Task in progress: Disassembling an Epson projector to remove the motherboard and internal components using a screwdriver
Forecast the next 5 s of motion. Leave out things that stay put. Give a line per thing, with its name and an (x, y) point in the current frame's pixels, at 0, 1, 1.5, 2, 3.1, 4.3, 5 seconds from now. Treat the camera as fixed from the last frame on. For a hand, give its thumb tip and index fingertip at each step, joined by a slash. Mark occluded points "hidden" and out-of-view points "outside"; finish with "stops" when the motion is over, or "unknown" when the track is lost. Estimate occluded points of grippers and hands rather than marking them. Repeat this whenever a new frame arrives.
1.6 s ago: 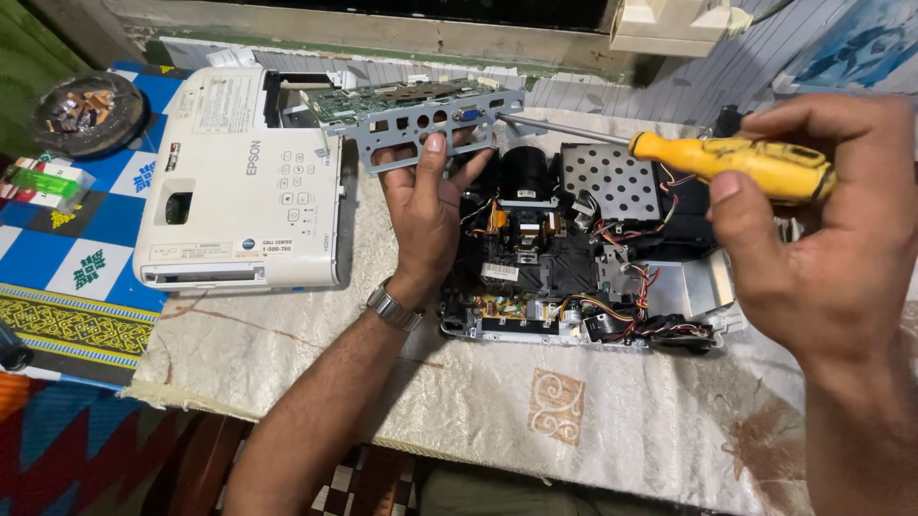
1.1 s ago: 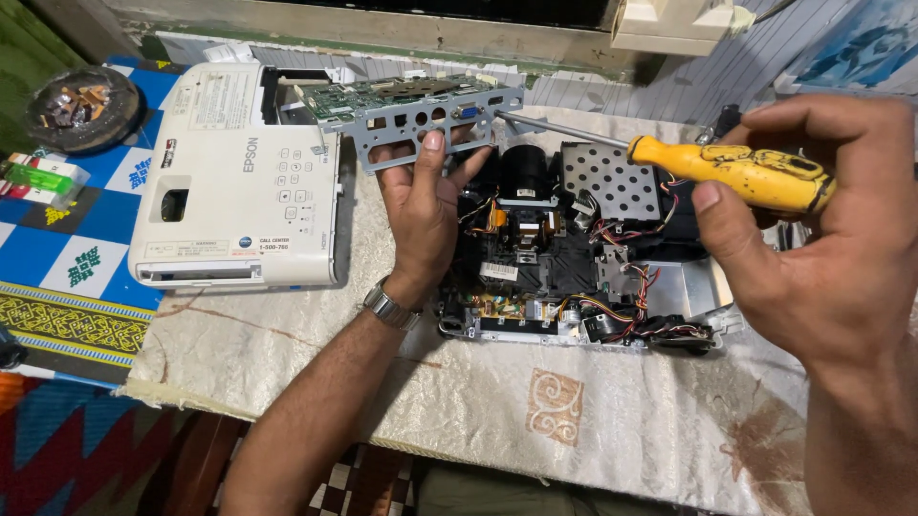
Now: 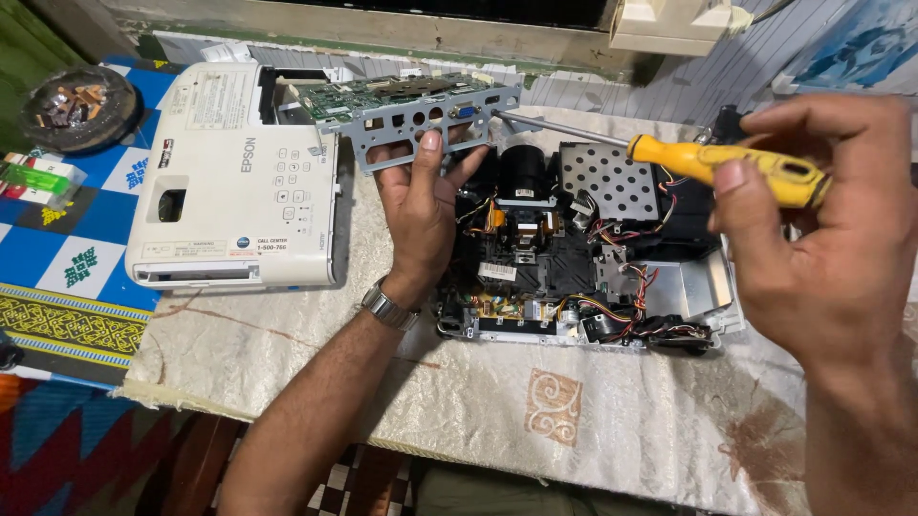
green motherboard with metal port bracket: (409, 107) (407, 102) (410, 103) (410, 104) (400, 99) (409, 109) (502, 155)
yellow-handled screwdriver: (668, 152) (676, 147) (689, 137) (680, 143) (661, 139) (685, 139) outside
left hand: (429, 140)/(402, 128) (430, 140)/(400, 117) (430, 141)/(398, 117) (431, 142)/(406, 122) (425, 138)/(401, 124) (434, 143)/(415, 123) (508, 206)/(474, 186)
right hand: (735, 159)/(767, 123) (750, 137)/(801, 97) (744, 146)/(796, 100) (744, 149)/(790, 107) (730, 160)/(758, 131) (742, 123)/(793, 116) outside

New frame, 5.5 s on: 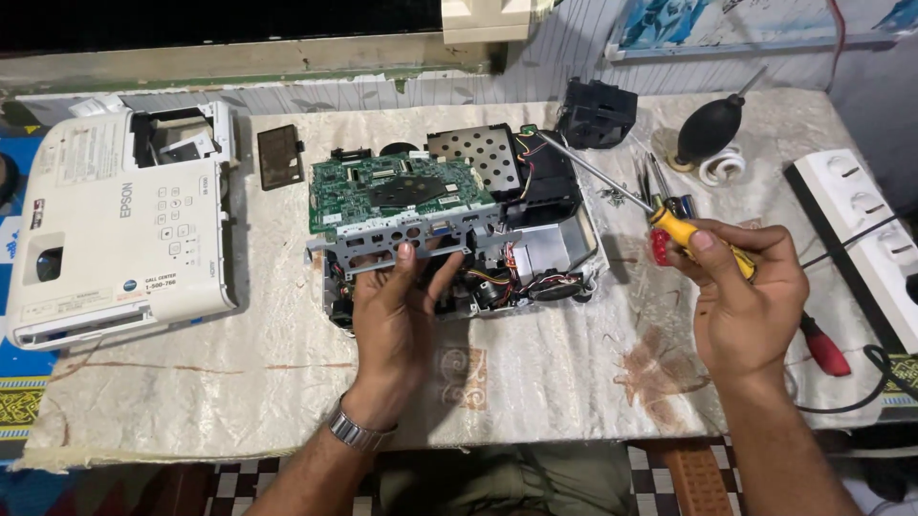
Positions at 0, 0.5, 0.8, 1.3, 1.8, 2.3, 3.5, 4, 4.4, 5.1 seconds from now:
green motherboard with metal port bracket: (402, 201) (395, 199) (395, 199) (395, 199) (395, 199) (395, 199) (402, 210) (405, 169) (426, 94) (442, 124)
yellow-handled screwdriver: (657, 214) (625, 225) (624, 230) (635, 226) (744, 184) (740, 183) (605, 266) (603, 253) (600, 242) (600, 242)
left hand: (407, 251)/(402, 282) (407, 281)/(432, 281) (436, 286)/(449, 296) (536, 149)/(538, 154) (615, 158)/(620, 178) (613, 144)/(629, 156) (319, 243)/(288, 204) (298, 205)/(267, 157) (329, 142)/(301, 95) (329, 161)/(324, 121)
right hand: (701, 237)/(725, 241) (675, 243)/(694, 241) (671, 246)/(683, 244) (684, 244)/(694, 244) (780, 244)/(798, 238) (770, 243)/(789, 235) (613, 276)/(607, 252) (528, 317)/(519, 307) unknown

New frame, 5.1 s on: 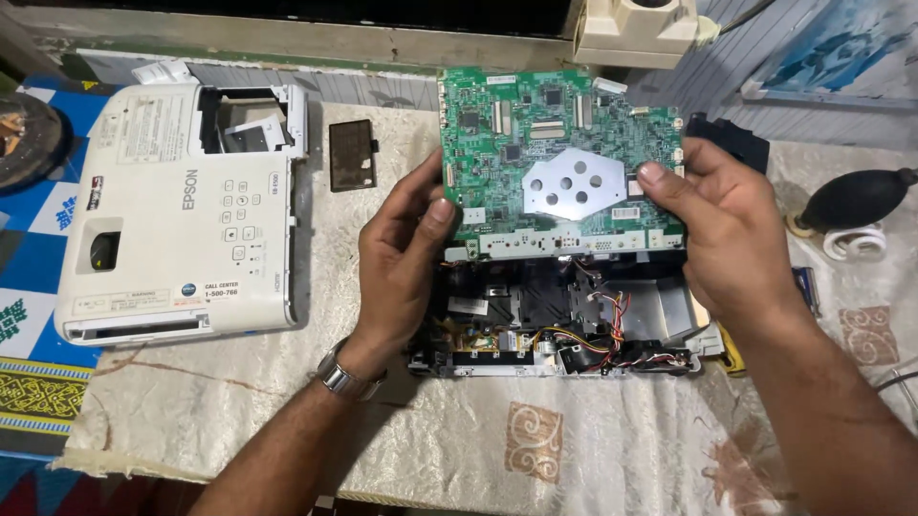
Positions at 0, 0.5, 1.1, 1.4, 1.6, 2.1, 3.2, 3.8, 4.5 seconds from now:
green motherboard with metal port bracket: (562, 166) (567, 176) (525, 176) (469, 152) (467, 156) (455, 154) (441, 151) (444, 151) (442, 138)
black-handled screwdriver: (787, 280) (787, 280) (787, 280) (787, 280) (787, 280) (786, 284) (580, 250) (585, 251) (583, 259)
left hand: (443, 208)/(437, 153) (464, 233)/(463, 169) (461, 221)/(466, 183) (445, 221)/(424, 260) (440, 216)/(426, 214) (407, 203)/(407, 209) (403, 230)/(397, 239) (408, 234)/(402, 237) (428, 222)/(427, 244)
right hand: (645, 171)/(659, 170) (645, 173)/(658, 166) (690, 145)/(677, 175) (798, 189)/(846, 215) (803, 270)/(839, 272) (769, 280)/(804, 308) (591, 275)/(583, 237) (598, 275)/(583, 247) (597, 280)/(572, 240)

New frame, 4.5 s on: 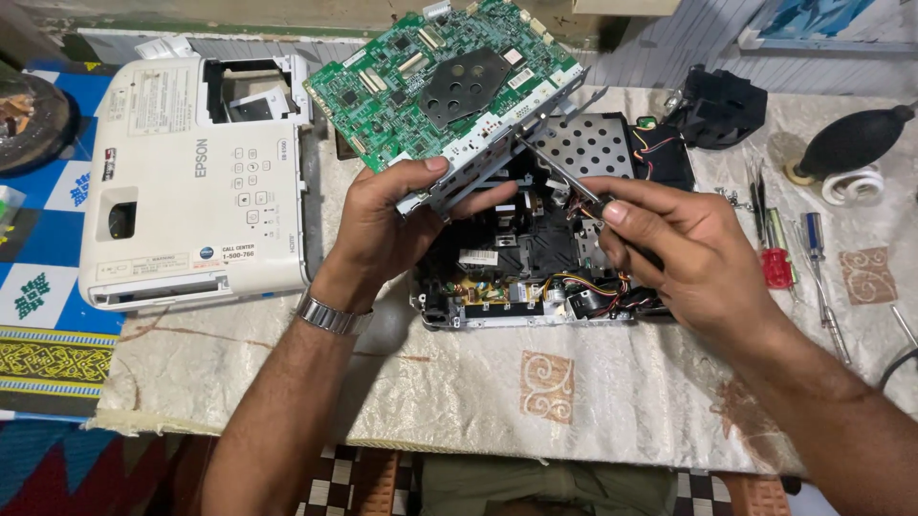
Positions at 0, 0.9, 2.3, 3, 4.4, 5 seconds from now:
green motherboard with metal port bracket: (452, 95) (440, 101) (440, 111) (434, 106) (431, 97) (452, 111)
black-handled screwdriver: (595, 199) (605, 165) (620, 148) (618, 145) (620, 182) (622, 193)
left hand: (446, 166)/(446, 186) (447, 158)/(454, 171) (466, 155)/(460, 173) (464, 158)/(455, 179) (444, 158)/(483, 150) (451, 159)/(508, 139)
right hand: (611, 215)/(584, 181) (691, 161)/(681, 156) (679, 147)/(684, 129) (672, 151)/(676, 126) (647, 204)/(670, 187) (643, 216)/(668, 197)

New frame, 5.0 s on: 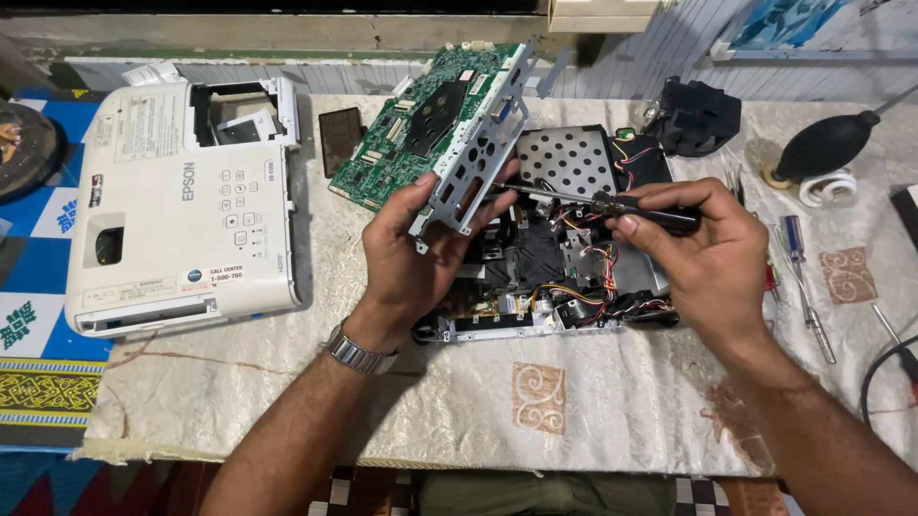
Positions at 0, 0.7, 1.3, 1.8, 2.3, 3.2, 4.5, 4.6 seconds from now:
green motherboard with metal port bracket: (433, 129) (451, 134) (446, 134) (466, 139) (464, 136) (437, 129) (425, 127) (420, 122)
black-handled screwdriver: (602, 204) (650, 197) (543, 262) (551, 256) (745, 248) (690, 121) (619, 144) (620, 144)
left hand: (433, 176)/(489, 155) (427, 179)/(489, 159) (436, 181)/(493, 161) (439, 187)/(488, 160) (455, 195)/(492, 173) (447, 185)/(484, 176) (435, 196)/(447, 182) (435, 193)/(457, 174)
right hand: (625, 225)/(648, 206) (680, 178)/(701, 178) (504, 205)/(510, 202) (545, 186)/(545, 175) (712, 201)/(733, 214) (741, 120)/(762, 103) (638, 170)/(638, 155) (657, 181)/(629, 175)

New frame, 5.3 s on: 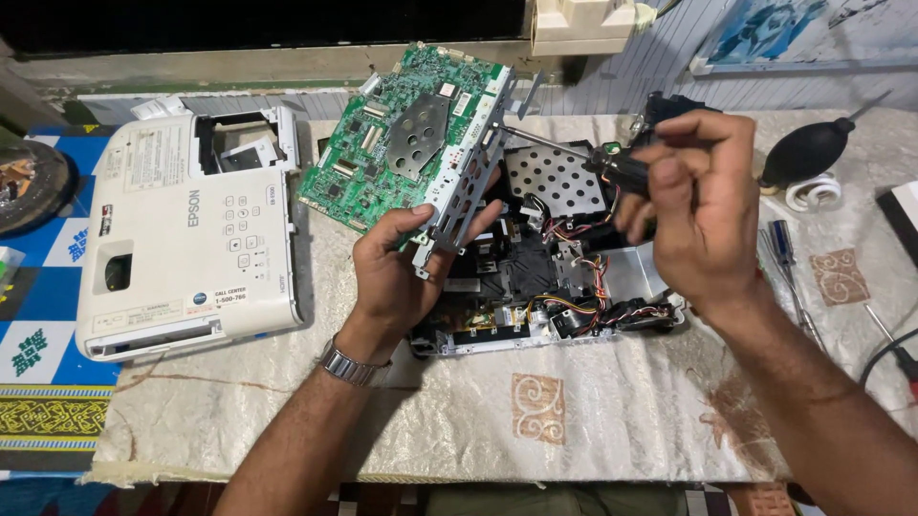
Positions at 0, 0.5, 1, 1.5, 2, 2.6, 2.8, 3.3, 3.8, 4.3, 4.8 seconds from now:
black-handled screwdriver: (602, 161) (598, 158) (599, 151) (607, 144) (602, 148) (600, 146) (600, 148) (602, 143) (603, 146) (607, 187) (588, 209)
left hand: (431, 212)/(474, 184) (426, 208)/(459, 197) (428, 209)/(468, 181) (433, 212)/(463, 189) (432, 210)/(466, 186) (428, 207)/(464, 179) (430, 207)/(470, 183) (432, 209)/(466, 194) (432, 208)/(469, 182) (416, 205)/(469, 168) (414, 205)/(469, 167)
right hand: (645, 166)/(671, 140) (652, 153)/(669, 140) (670, 135)/(662, 136) (662, 147)/(664, 130) (641, 156)/(668, 129) (617, 170)/(649, 161) (624, 169)/(651, 174) (660, 141)/(668, 120) (631, 153)/(649, 138) (635, 204)/(652, 184) (618, 225)/(633, 212)

